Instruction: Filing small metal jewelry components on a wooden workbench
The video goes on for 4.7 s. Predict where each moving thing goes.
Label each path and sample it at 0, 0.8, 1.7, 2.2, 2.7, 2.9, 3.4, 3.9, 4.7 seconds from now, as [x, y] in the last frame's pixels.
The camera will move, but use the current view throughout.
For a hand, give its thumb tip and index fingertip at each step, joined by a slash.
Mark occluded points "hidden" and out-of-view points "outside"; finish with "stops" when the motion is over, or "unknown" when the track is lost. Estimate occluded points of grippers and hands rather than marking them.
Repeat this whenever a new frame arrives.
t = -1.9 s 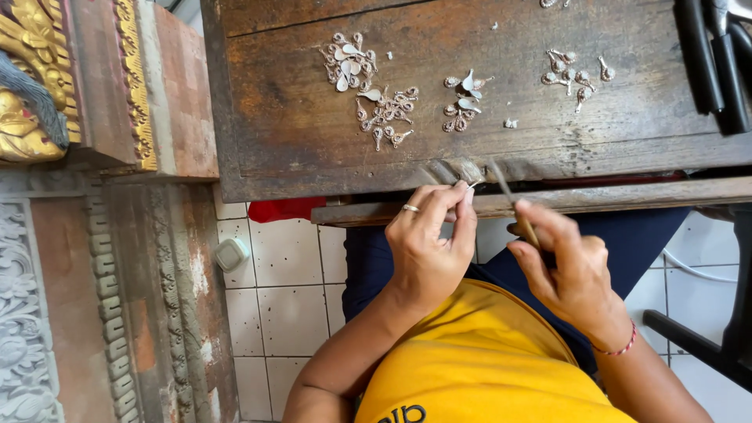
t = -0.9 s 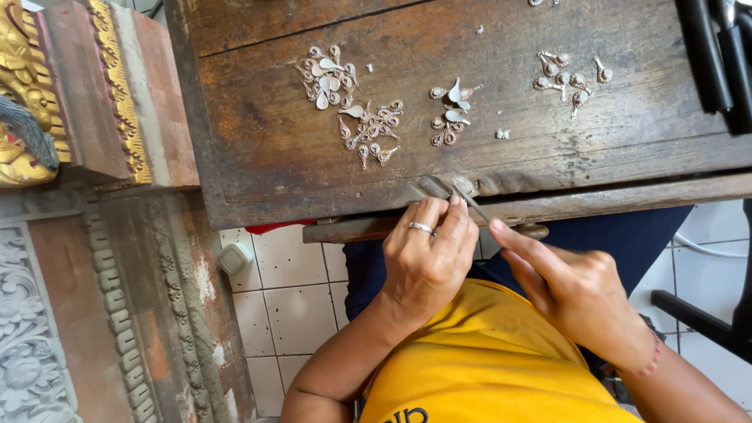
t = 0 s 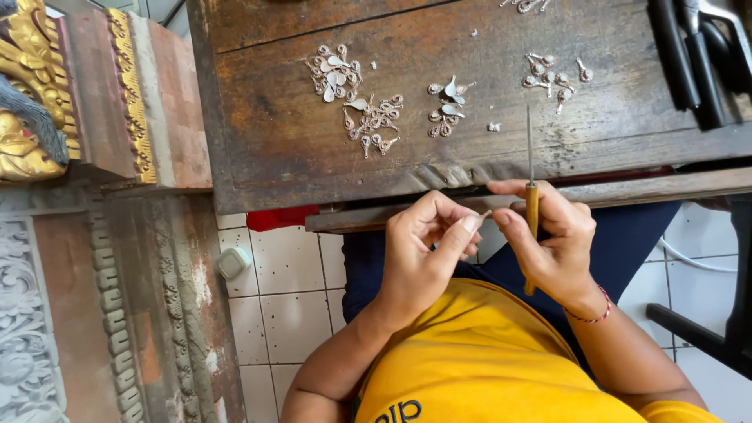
needle file with wooden handle: [531, 194] [546, 202] [495, 219] [479, 196] [490, 182] [533, 201] [542, 199] [639, 93] [655, 100]
small silver teardrop component: [484, 216] [495, 224] [459, 189] [456, 186] [458, 184] [481, 220] [495, 214] [395, 48] [385, 62]
left hand: [473, 220]/[473, 228] [489, 235]/[491, 217] [459, 194]/[459, 192] [457, 191]/[458, 195] [456, 194]/[455, 204] [477, 221]/[478, 228] [487, 216]/[496, 205] [390, 53]/[396, 38] [370, 68]/[386, 46]
right hand: [498, 209]/[496, 189] [508, 215]/[506, 213] [505, 254]/[496, 215] [491, 222]/[478, 194] [491, 211]/[493, 167] [502, 211]/[500, 188] [510, 208]/[516, 206] [599, 106]/[590, 92] [612, 110]/[608, 100]

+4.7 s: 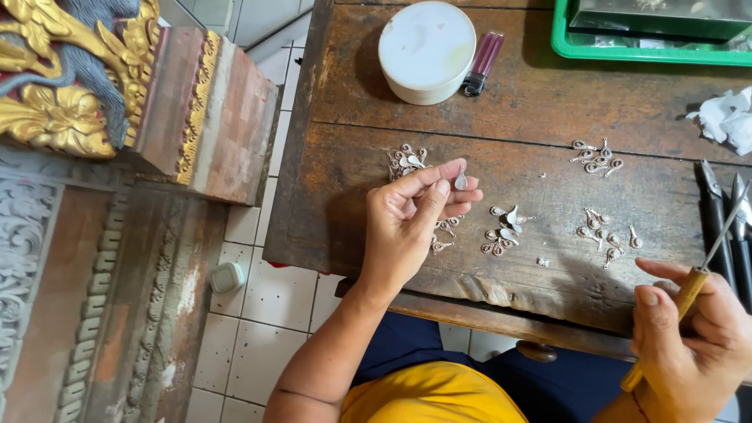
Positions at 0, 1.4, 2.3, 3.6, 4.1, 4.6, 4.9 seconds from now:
needle file with wooden handle: [693, 284] [691, 280] [670, 271] [666, 280] [608, 243] [592, 236] [639, 255]
small silver teardrop component: [461, 180] [475, 190] [518, 288] hidden hidden hidden hidden
left hand: [448, 182]/[464, 166] [475, 210]/[478, 177] [516, 295]/[508, 288] unknown
right hand: [652, 279]/[648, 267] [652, 274]/[645, 259] [632, 268]/[629, 257] [627, 280]/[625, 265] [590, 262]/[599, 257] [584, 253]/[603, 269] [616, 270]/[607, 257]

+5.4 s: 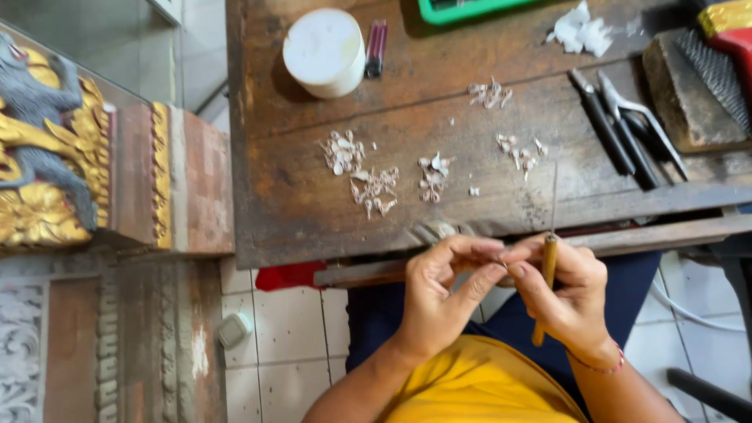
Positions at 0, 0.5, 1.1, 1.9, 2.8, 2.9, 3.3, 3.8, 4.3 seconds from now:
needle file with wooden handle: [550, 249] [519, 264] [489, 255] [469, 255] [487, 266] [466, 249] [483, 261] [479, 260] [498, 270]
small silver teardrop component: [502, 262] [475, 256] [442, 248] [442, 246] [445, 243] stops
left hand: [501, 266]/[500, 247] [463, 254]/[468, 243] [440, 256]/[440, 252] [447, 246]/[446, 260] [446, 246]/[446, 265] [449, 246]/[448, 259] stops
right hand: [514, 259]/[505, 257] [484, 266]/[489, 255] [488, 271]/[487, 236] [490, 277]/[472, 258] [503, 290]/[486, 267] [489, 274]/[471, 254] [501, 280]/[483, 261] [498, 283]/[480, 261] [511, 289]/[494, 263]

